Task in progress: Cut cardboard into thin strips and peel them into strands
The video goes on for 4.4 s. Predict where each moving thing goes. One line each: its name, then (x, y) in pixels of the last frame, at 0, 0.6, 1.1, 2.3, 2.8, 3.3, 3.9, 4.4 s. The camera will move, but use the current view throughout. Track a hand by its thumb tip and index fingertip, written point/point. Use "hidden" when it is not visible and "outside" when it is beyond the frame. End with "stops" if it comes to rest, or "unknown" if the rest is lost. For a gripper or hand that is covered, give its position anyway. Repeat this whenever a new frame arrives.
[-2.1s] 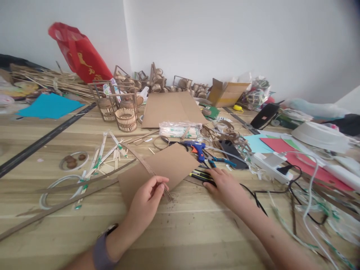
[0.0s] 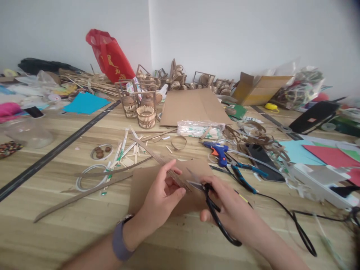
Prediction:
thin cardboard strip: (162, 163) (163, 165) (164, 166) (165, 167) (169, 165) (165, 166) (170, 171) (157, 157)
black-handled scissors: (210, 198) (204, 209) (205, 208) (203, 210) (206, 208) (203, 209) (203, 212) (226, 194)
left hand: (184, 187)/(176, 162) (182, 185)/(172, 162) (183, 186)/(173, 162) (188, 195)/(180, 167) (185, 190)/(173, 162) (185, 182)/(182, 191) (192, 194)/(189, 201) (158, 165)/(155, 176)
right hand: (194, 207)/(197, 186) (194, 227)/(194, 202) (191, 223)/(194, 207) (192, 224)/(195, 215) (192, 219)/(197, 214) (190, 224)/(196, 213) (189, 224)/(199, 221) (224, 199)/(215, 187)

